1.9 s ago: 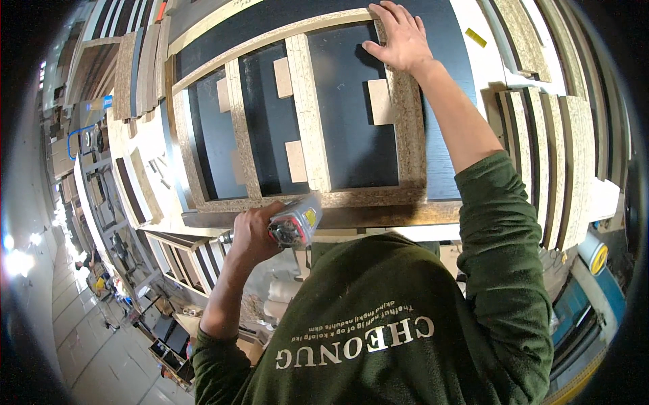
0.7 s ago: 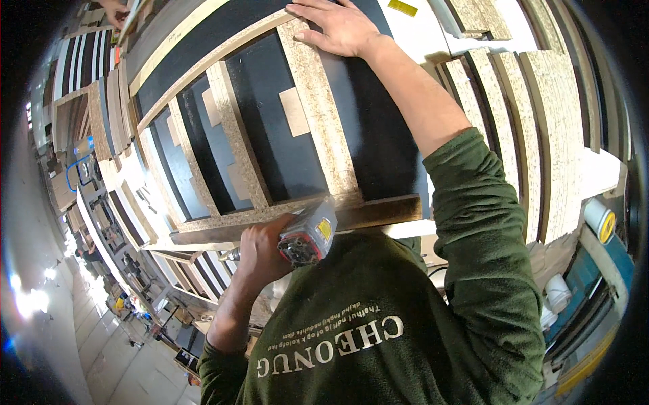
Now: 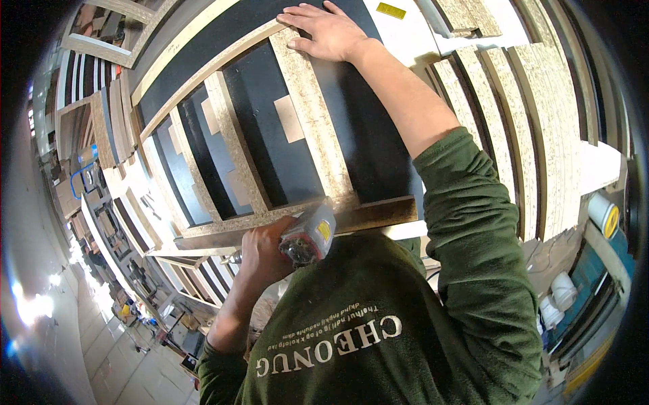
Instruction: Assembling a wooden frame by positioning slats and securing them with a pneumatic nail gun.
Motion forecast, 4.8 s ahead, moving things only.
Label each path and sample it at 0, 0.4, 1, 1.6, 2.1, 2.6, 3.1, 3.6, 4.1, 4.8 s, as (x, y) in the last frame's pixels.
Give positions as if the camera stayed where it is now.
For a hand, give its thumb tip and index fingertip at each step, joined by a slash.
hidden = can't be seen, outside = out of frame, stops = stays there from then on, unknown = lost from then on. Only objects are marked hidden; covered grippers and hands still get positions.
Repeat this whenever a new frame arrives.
grey and red pneumatic nail gun: (307, 236) (314, 232) (300, 230) (225, 49) (240, 37) (247, 36) (253, 29) (164, 86) (184, 80) (183, 80)
left hand: (304, 249)/(295, 223) (313, 245)/(300, 218) (293, 242)/(285, 217) (227, 70)/(222, 62) (237, 56)/(237, 45) (242, 55)/(238, 47) (249, 48)/(248, 38) (168, 108)/(166, 94) (183, 96)/(181, 90) (181, 95)/(181, 87)
right hand: (294, 41)/(285, 14) (293, 43)/(284, 16) (293, 43)/(282, 15) (297, 48)/(298, 13) (300, 49)/(301, 16) unknown

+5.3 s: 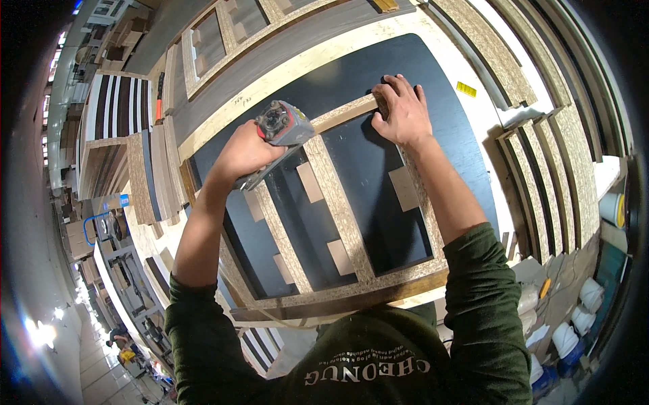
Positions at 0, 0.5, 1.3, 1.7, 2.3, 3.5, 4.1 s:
grey and red pneumatic nail gun: (281, 130) (226, 145) (221, 173) (222, 171) (227, 169) (181, 210) (183, 212)
left hand: (282, 149)/(274, 144) (230, 162)/(227, 151) (222, 187)/(221, 176) (224, 186)/(225, 175) (228, 183)/(227, 171) (185, 222)/(181, 210) (188, 224)/(182, 210)

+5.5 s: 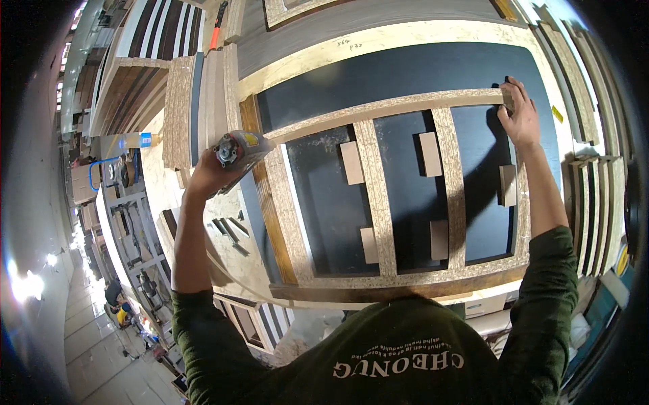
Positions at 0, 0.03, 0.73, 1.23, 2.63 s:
grey and red pneumatic nail gun: (238, 153) (239, 153) (216, 201) (235, 147) (240, 224)
left hand: (241, 165)/(237, 149) (242, 165)/(239, 147) (224, 213)/(215, 201) (237, 161)/(235, 149) (265, 230)/(237, 222)
right hand: (505, 107)/(505, 85) (505, 107)/(504, 85) (407, 106)/(402, 62) (301, 136)/(297, 128) (394, 173)/(407, 133)

